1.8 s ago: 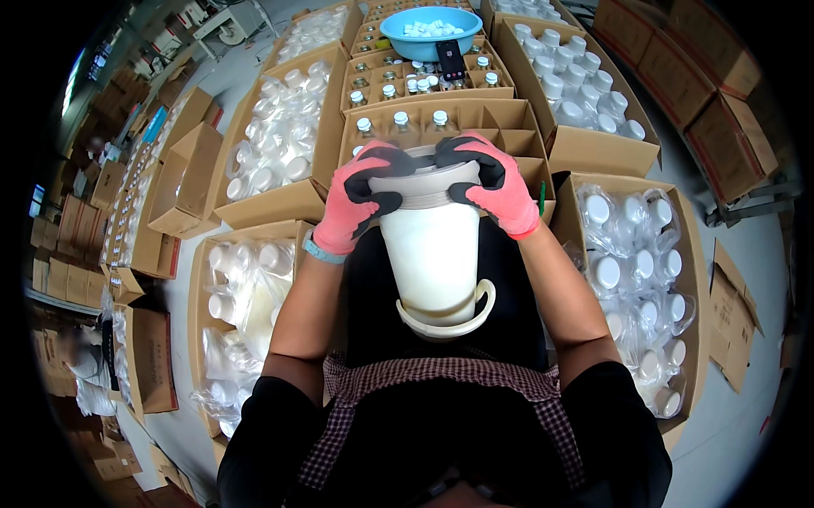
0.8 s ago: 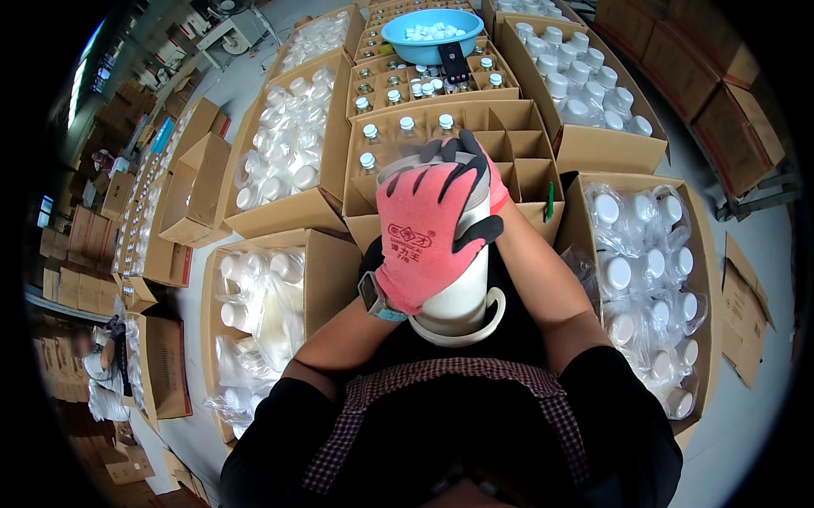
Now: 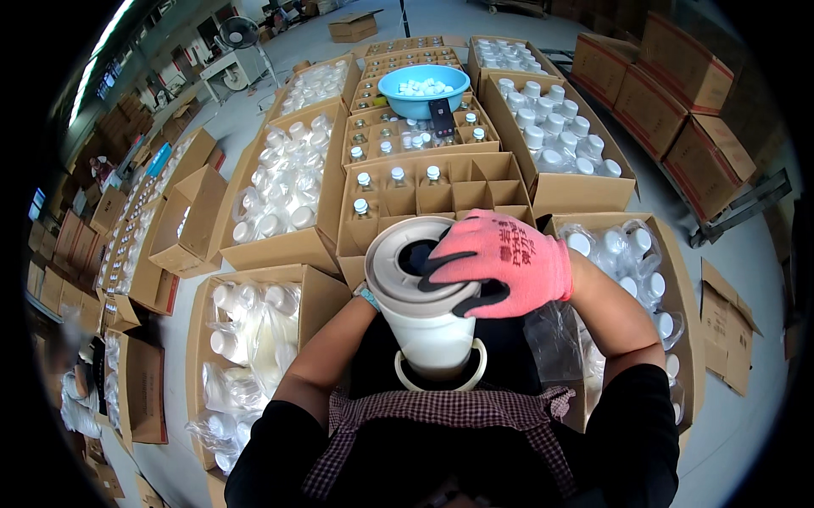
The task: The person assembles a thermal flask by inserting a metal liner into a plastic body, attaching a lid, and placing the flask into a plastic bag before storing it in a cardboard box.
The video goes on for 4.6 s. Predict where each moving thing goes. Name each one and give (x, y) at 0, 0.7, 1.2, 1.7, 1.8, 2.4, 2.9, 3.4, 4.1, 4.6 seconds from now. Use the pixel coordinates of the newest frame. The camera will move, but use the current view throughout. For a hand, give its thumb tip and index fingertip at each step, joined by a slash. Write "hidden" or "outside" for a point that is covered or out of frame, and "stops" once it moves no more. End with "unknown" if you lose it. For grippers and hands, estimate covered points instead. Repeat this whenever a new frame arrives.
white thermal flask with grey base: (430, 311) (429, 368) (435, 368) (455, 333) (483, 312) (440, 354) (485, 337) (472, 349) (438, 298) (436, 297)
left hand: (409, 250)/(424, 238) (404, 349)/(421, 308) (417, 355)/(439, 308) (442, 345)/(448, 308) (476, 352)/(461, 298) (422, 358)/(439, 305) (448, 349)/(462, 303) (425, 362)/(436, 311) (408, 358)/(403, 312) (377, 223)/(392, 219)
right hand: (481, 323)/(443, 289) (485, 394)/(405, 340) (492, 394)/(431, 359) (474, 305)/(451, 273) (481, 244)/(476, 230) (480, 383)/(419, 315) (529, 319)/(511, 256) (505, 318)/(511, 278) (550, 284)/(582, 274) (509, 257)/(514, 259)

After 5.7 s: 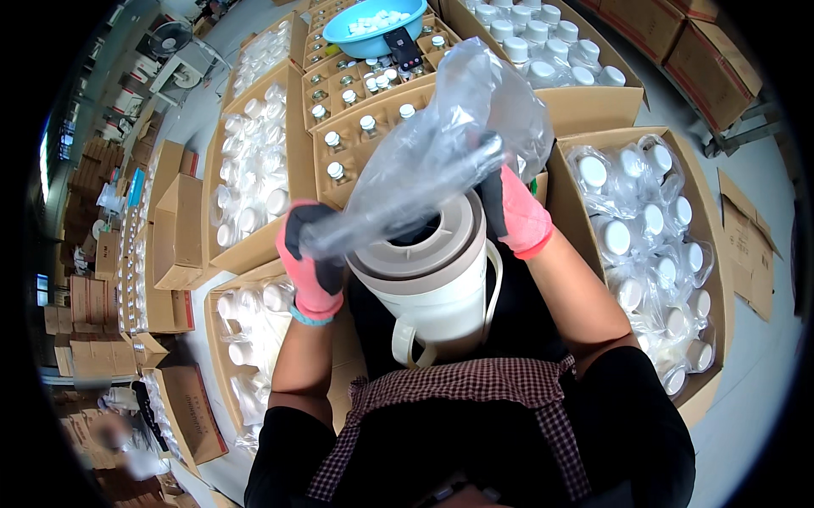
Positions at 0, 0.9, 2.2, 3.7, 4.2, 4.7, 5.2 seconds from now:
white thermal flask with grey base: (430, 286) (426, 278) (251, 368) (292, 354) stops
white plastic flask body: (250, 355) (250, 355) (250, 355) (263, 352) (200, 356) (378, 271) (509, 292)
round grey screw lid: hidden hidden hidden hidden hidden (519, 171) (612, 230)
clear plastic bag: (445, 146) (438, 203) (231, 375) (287, 351) stops
left hand: (342, 230)/(331, 209) (403, 341)/(391, 321) (279, 359)/(275, 342) (283, 331)/(265, 321) (198, 352)/(187, 318) (257, 274)/(267, 234) (470, 344)/(450, 259)
right hand: (455, 170)/(433, 146) (472, 270)/(461, 254) (268, 397)/(239, 382) (347, 338)/(328, 321) (353, 328)/(335, 314) (509, 256)/(516, 185) (615, 250)/(622, 232)

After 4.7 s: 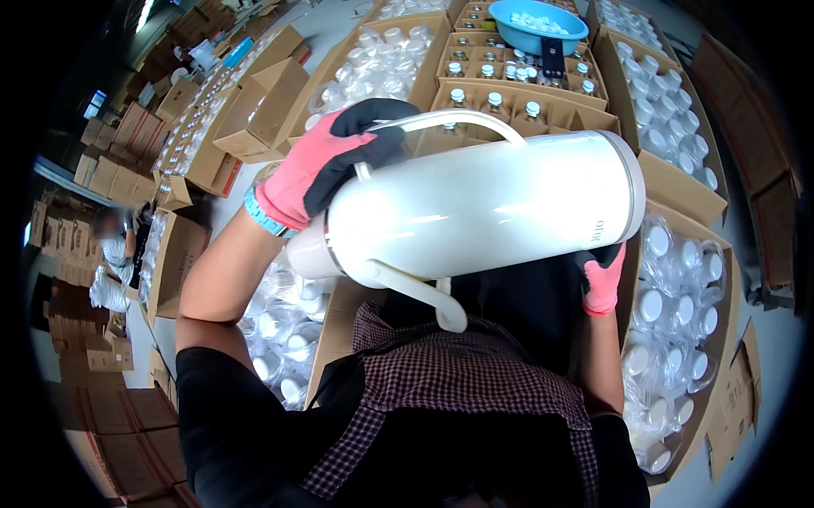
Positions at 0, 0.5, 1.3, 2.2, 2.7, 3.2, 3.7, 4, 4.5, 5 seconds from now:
white plastic flask body: (464, 210) (555, 289) (492, 238) (503, 253) (493, 245) stops
round grey screw lid: (626, 187) (667, 276) (495, 164) (511, 162) (478, 117) (470, 111) (471, 112) (474, 117) (482, 116) (463, 131)
left hand: (386, 136)/(406, 116) (507, 315)/(530, 232) (465, 132)/(497, 138) (517, 255)/(535, 186) (473, 131)/(474, 112) (469, 138)/(455, 110) (470, 140)/(455, 114) (472, 148)/(461, 123) (481, 140)/(466, 116) (448, 128)/(456, 124)
right hand: (576, 258)/(604, 209) (661, 294)/(672, 284) (495, 165)/(505, 156) (527, 117)/(481, 120) (493, 122)/(502, 90) (489, 123)/(502, 106) (487, 123)/(494, 120) (484, 121)/(495, 120) (484, 117)/(491, 130) (523, 110)/(529, 99)

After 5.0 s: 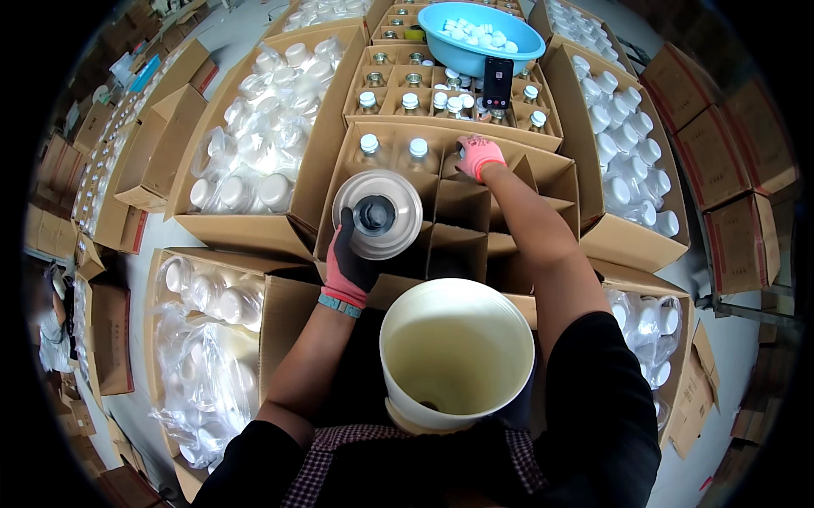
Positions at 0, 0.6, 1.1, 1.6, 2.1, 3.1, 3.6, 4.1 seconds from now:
white plastic flask body: (455, 356) (455, 356) (455, 356) (455, 356) (455, 356) (435, 379) (441, 376) (452, 349)
round grey screw lid: (376, 215) (108, 349) (327, 391) (273, 372) (451, 365) (474, 378) (502, 347) (499, 358)
shiny silver flask liner: (463, 160) (390, 303) (477, 381) (454, 373) (464, 439) hidden hidden hidden
left hand: (356, 216)/(367, 201) (187, 260)/(225, 135) (328, 363)/(345, 323) (277, 355)/(322, 311) (389, 402)/(313, 276) (438, 425)/(453, 392) (498, 413)/(517, 377) (435, 348)/(449, 330)
right hand: (455, 156)/(462, 139) (500, 415)/(586, 265) (511, 351)/(492, 288) (420, 362)/(452, 302) (577, 377)/(558, 289) (514, 408)/(518, 344) (546, 291)/(507, 316) (525, 404)/(528, 355)

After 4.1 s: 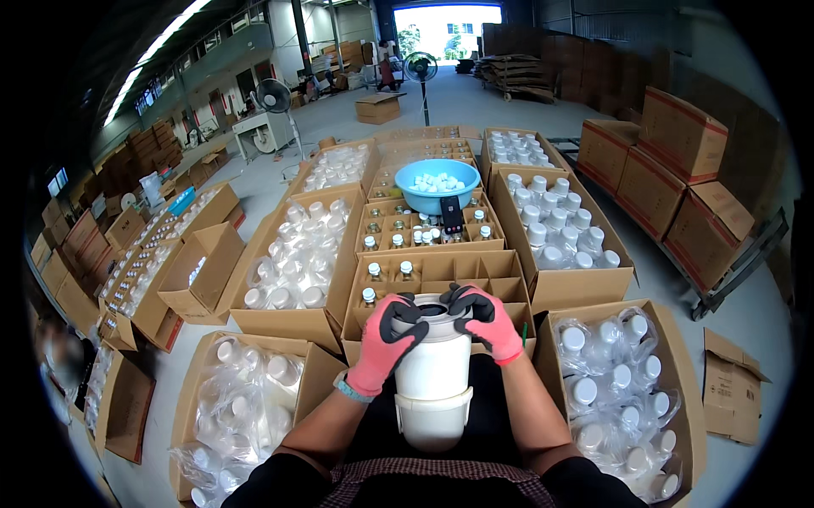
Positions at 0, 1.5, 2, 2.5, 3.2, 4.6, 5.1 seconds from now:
white plastic flask body: (432, 375) (422, 389) (426, 393) (428, 387) stops
round grey screw lid: (432, 315) (421, 326) (422, 336) (428, 327) (432, 328) (443, 329) (436, 319)
left hand: (401, 318)/(408, 312) (390, 303)/(399, 297) (397, 325)/(404, 316) (412, 327)/(413, 311) (442, 360)/(440, 332) (430, 324)/(428, 318) (420, 311)/(421, 314)
right hand: (449, 328)/(448, 312) (422, 351)/(425, 325) (443, 353)/(437, 327) (453, 343)/(440, 320) (461, 328)/(435, 323) (446, 310)/(437, 317) (456, 302)/(439, 302)

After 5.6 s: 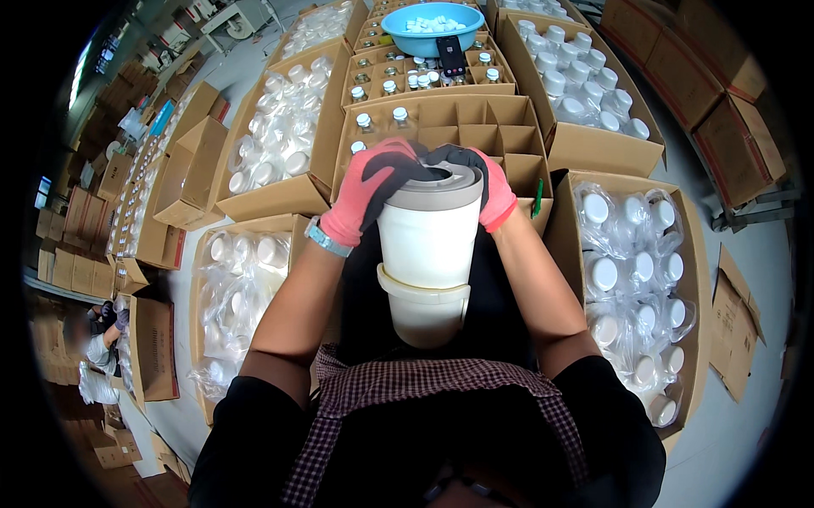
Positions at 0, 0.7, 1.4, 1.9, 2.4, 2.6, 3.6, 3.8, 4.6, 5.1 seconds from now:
white plastic flask body: (427, 260) (432, 265) (434, 255) (436, 269) (438, 270) (434, 288) (430, 292) (430, 268) (446, 352) (481, 281)
round grey screw lid: (432, 179) (441, 181) (443, 168) (451, 196) (453, 186) (447, 188) (499, 242) (474, 208) (514, 373) (544, 240)
left hand: (402, 175)/(415, 170) (452, 184)/(448, 172) (428, 169)/(428, 160) (430, 193)/(440, 187) (448, 204)/(452, 181) (471, 230)/(466, 184) (463, 276)/(478, 248) (425, 180)/(434, 151) (451, 287)/(469, 266) (424, 278)/(427, 238)
right hand: (450, 162)/(431, 169) (444, 159)/(422, 155) (444, 170)/(429, 156) (465, 173)/(445, 168) (474, 158)/(435, 151) (439, 154)/(404, 154) (541, 199)/(519, 206) (511, 245)/(509, 196) (491, 429)/(496, 336) (548, 182)/(563, 186)

